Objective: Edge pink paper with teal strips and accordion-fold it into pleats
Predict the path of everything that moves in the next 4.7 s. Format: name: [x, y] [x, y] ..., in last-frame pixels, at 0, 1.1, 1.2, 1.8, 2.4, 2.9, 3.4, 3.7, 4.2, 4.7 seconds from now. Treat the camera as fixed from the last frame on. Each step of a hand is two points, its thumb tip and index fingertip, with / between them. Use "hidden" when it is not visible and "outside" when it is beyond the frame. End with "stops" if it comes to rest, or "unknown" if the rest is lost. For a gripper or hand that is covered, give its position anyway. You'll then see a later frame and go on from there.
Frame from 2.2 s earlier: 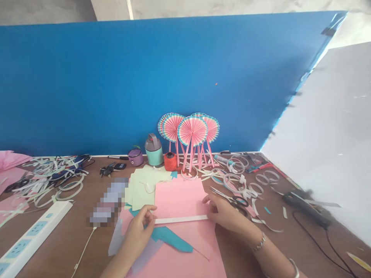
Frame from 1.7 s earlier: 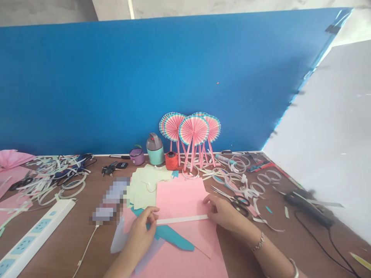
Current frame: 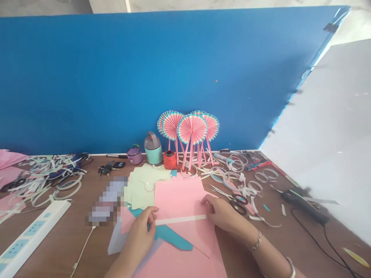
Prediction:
white tape backing strip: [180, 219] [180, 220] [180, 220] [181, 219] [181, 218] [181, 219] [182, 216] [182, 216] [182, 217] [178, 207]
left hand: [152, 223]/[158, 212] [151, 223]/[159, 212] [151, 222]/[159, 212] [148, 222]/[156, 213] [149, 221]/[154, 213] [149, 219]/[155, 214] [156, 210]/[154, 206] [157, 206]/[154, 203] [157, 209]/[156, 202] [167, 197]/[167, 187]
right hand: [217, 216]/[203, 207] [217, 218]/[203, 207] [217, 219]/[203, 208] [214, 215]/[215, 206] [210, 212]/[217, 218] [208, 204]/[216, 211] [208, 206]/[219, 221] [206, 205]/[216, 215] [206, 203]/[208, 205] [187, 215]/[189, 206]

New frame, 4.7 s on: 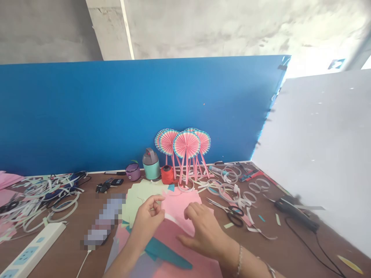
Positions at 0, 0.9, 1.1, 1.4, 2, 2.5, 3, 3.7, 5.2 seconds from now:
pink paper sheet: [180, 210] [180, 185] [179, 206] [185, 203] [189, 194] [186, 191] [190, 189] [194, 178] [184, 190]
white tape backing strip: [176, 222] [173, 200] [177, 196] [182, 191] [186, 174] [185, 172] [186, 171] [186, 177] [222, 165]
left hand: [164, 211]/[165, 201] [169, 184]/[169, 187] [174, 191]/[177, 193] [175, 198]/[177, 204] [165, 184]/[163, 189] [160, 177]/[160, 184] [163, 176]/[162, 184] [180, 191]/[178, 198] [156, 180]/[152, 185]
right hand: [185, 230]/[187, 221] [179, 197]/[181, 200] [184, 191]/[180, 182] [192, 184]/[192, 190] [211, 164]/[213, 169] [212, 165]/[212, 169] [212, 166]/[212, 167] [184, 190]/[177, 193] [237, 162]/[238, 164]

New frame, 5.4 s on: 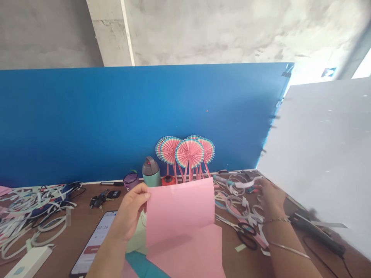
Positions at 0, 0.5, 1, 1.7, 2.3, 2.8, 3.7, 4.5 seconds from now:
pink paper sheet: [180, 210] [168, 218] [179, 204] [195, 239] [194, 244] [204, 251] stops
left hand: [152, 193]/[146, 200] [151, 193]/[145, 199] [150, 193]/[150, 196] [177, 215]/[177, 196] [176, 217]/[182, 208] [179, 227]/[189, 224] [176, 213]/[182, 214] [176, 217]/[185, 219]
right hand: [258, 180]/[258, 180] [202, 182]/[195, 185] [205, 183]/[201, 183] [206, 207]/[192, 208] [204, 211]/[189, 213] [203, 213]/[193, 220] [200, 211]/[193, 220] [200, 212]/[192, 219]

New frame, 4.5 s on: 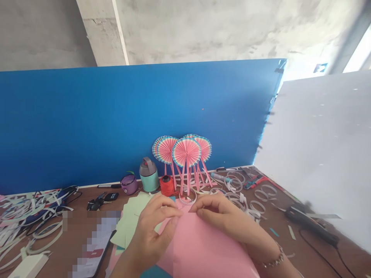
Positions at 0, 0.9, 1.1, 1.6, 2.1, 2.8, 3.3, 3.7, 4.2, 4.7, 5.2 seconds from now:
pink paper sheet: [204, 249] [203, 255] [202, 255] [193, 249] [183, 249] [184, 257] stops
long teal paper strip: hidden hidden hidden hidden hidden hidden hidden [211, 199] [192, 206] [172, 215] [172, 224]
left hand: [174, 217]/[183, 219] [179, 219]/[183, 220] [178, 224]/[182, 228] [166, 222]/[172, 224] [149, 253]/[141, 256] [180, 239]/[185, 237] [180, 241]/[184, 243] [180, 242]/[183, 244] [177, 231]/[179, 227] [159, 215]/[158, 222] [152, 225]/[155, 229]
right hand: [197, 211]/[190, 219] [195, 220]/[184, 228] [194, 223]/[182, 231] [211, 184]/[205, 181] unknown

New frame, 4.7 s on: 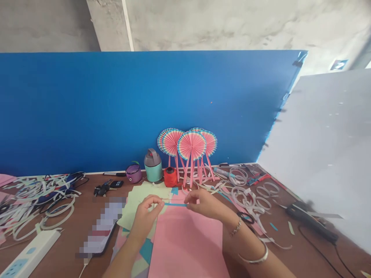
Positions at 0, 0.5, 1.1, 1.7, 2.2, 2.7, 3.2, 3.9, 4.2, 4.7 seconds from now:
long teal paper strip: [176, 205] [174, 213] [174, 215] stops
left hand: [163, 203]/[162, 210] [155, 212]/[158, 216] [156, 214]/[158, 218] [155, 215]/[156, 219] [154, 215]/[156, 219] [155, 215]/[156, 219] [152, 216]/[156, 214] [160, 221]/[164, 220] [167, 230]/[177, 226] [164, 233]/[176, 221]
right hand: [191, 207]/[186, 206] [198, 213]/[191, 211] [198, 216]/[192, 211] stops

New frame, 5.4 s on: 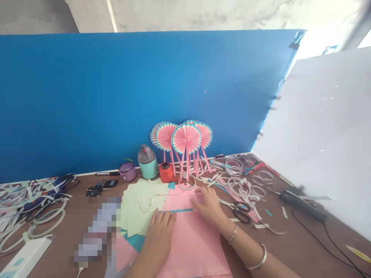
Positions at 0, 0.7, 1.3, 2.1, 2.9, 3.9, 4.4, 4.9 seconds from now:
short teal paper strip: hidden hidden hidden [194, 204] [202, 214] [202, 206] [190, 214] [186, 217]
left hand: [163, 228]/[175, 215] [163, 228]/[177, 218] [163, 226]/[176, 219] [175, 239]/[183, 237] [179, 238]/[186, 238] [177, 238]/[185, 239] stops
right hand: [198, 201]/[197, 194] [224, 185]/[220, 183] [220, 185]/[217, 185] [201, 207]/[196, 205] [202, 207]/[201, 206] [209, 203]/[209, 206] [195, 211]/[200, 215] [195, 214]/[199, 215]

